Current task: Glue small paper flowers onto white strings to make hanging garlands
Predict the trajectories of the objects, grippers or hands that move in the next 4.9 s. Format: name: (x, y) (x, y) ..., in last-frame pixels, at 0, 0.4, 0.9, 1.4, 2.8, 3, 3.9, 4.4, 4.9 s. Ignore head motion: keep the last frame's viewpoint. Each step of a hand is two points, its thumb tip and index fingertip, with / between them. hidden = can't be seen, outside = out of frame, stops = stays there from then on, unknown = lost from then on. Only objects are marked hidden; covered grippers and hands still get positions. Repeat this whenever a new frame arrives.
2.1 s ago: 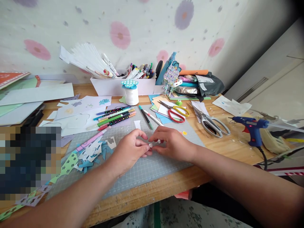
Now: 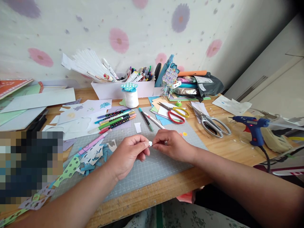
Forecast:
white string with small paper flowers: (154, 144) (157, 145) (158, 145) (158, 147) (156, 148) (155, 149) hidden hidden (158, 149)
small white paper scrap: (138, 127) (138, 127) (138, 127) (135, 127) (158, 137) (156, 137) hidden hidden (30, 149)
black marker with teal ends: (146, 119) (146, 119) (146, 119) (138, 111) (138, 121) stops
left hand: (150, 143)/(149, 149) (150, 143)/(148, 149) (150, 145)/(147, 151) (151, 150)/(150, 154) stops
right hand: (154, 146)/(153, 149) (160, 133)/(158, 132) (187, 111)/(185, 110) (137, 132)/(137, 125) (158, 138)/(160, 139) (156, 137)/(159, 140) (85, 160)/(50, 166) (44, 189)/(18, 189) (72, 150)/(48, 139)

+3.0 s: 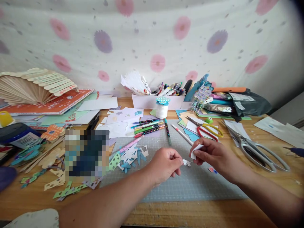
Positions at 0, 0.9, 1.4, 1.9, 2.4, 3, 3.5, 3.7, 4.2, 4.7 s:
small white paper scrap: (196, 151) hidden hidden (131, 140) (204, 146) (192, 148) (193, 148) (193, 148) (192, 144) (165, 136)
right hand: (192, 151)/(194, 154) (130, 157)/(106, 155) (100, 171)/(84, 166) (137, 147)/(123, 136) (199, 154)/(198, 143) (186, 153)/(190, 154) (186, 157)/(191, 158) (186, 156)/(192, 157) (188, 147)/(191, 151) (164, 140)/(166, 140)

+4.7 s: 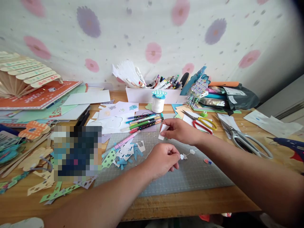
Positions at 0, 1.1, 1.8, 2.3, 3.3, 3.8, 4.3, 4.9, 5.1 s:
small white paper scrap: (163, 131) (190, 146) (188, 148) (187, 147) (186, 148) (186, 148) (189, 142) (188, 144) (186, 144)
right hand: (161, 135)/(164, 135) (187, 152)/(190, 151) (187, 154)/(188, 153) (185, 153)/(187, 152) (184, 153)/(187, 154) (184, 152)/(186, 152) (188, 145)/(189, 146) (186, 149)/(189, 149) (185, 149)/(187, 149)

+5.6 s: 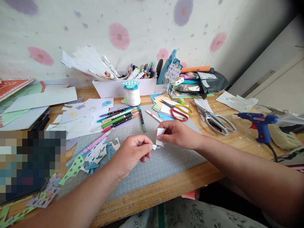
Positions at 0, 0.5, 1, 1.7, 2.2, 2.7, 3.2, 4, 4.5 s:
white string with small paper flowers: (159, 146) (160, 148) (159, 150) (161, 147) (160, 146) (153, 148) (153, 149) (146, 152) (145, 153)
small white paper scrap: (160, 134) hidden hidden (165, 131) (156, 127) stops
left hand: (153, 147)/(152, 151) (154, 147)/(153, 151) (155, 148)/(154, 152) (152, 147)/(150, 153) (145, 147)/(143, 154) (134, 154)/(129, 162) (127, 164)/(138, 156) (124, 167)/(137, 156) (126, 166)/(136, 158)
right hand: (158, 139)/(160, 139) (157, 144)/(160, 146) (156, 148)/(157, 148) (162, 129)/(157, 128) (176, 135)/(170, 136) (178, 146)/(170, 145) (175, 144)/(167, 144) (159, 153)/(148, 151) (155, 156)/(146, 153)

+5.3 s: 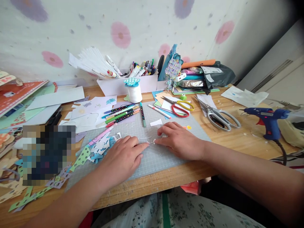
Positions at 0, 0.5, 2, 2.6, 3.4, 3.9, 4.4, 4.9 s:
white string with small paper flowers: (153, 142) (159, 139) (173, 137) (187, 156) (167, 149) stops
left hand: (139, 152)/(148, 145) (138, 152)/(148, 144) (149, 144)/(155, 135) (180, 144)/(200, 140) (173, 201)/(193, 206) (172, 169)/(169, 166) (172, 166)/(170, 168) (162, 159)/(162, 168)
right hand: (163, 143)/(155, 144) (177, 131)/(167, 135) (182, 126)/(178, 128) (201, 122)/(189, 123) (168, 132)/(165, 131) (169, 128)/(166, 128) (173, 127)/(170, 126) (174, 127)/(170, 126)

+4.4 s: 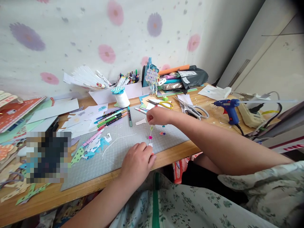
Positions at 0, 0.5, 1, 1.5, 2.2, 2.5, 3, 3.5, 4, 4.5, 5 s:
left hand: (152, 154)/(150, 157) (143, 150)/(143, 157) (140, 149)/(140, 154) (144, 158)/(146, 155) (30, 182)/(41, 171) (34, 177)/(43, 170) (32, 179)/(43, 172) (69, 152)/(77, 149) (135, 129)/(140, 129) (137, 136)/(144, 133) (134, 132)/(139, 132)
right hand: (152, 123)/(150, 124) (152, 123)/(150, 123) (150, 123)/(148, 124) (150, 124)/(149, 125) (178, 119)/(178, 118) (180, 119)/(181, 117) unknown

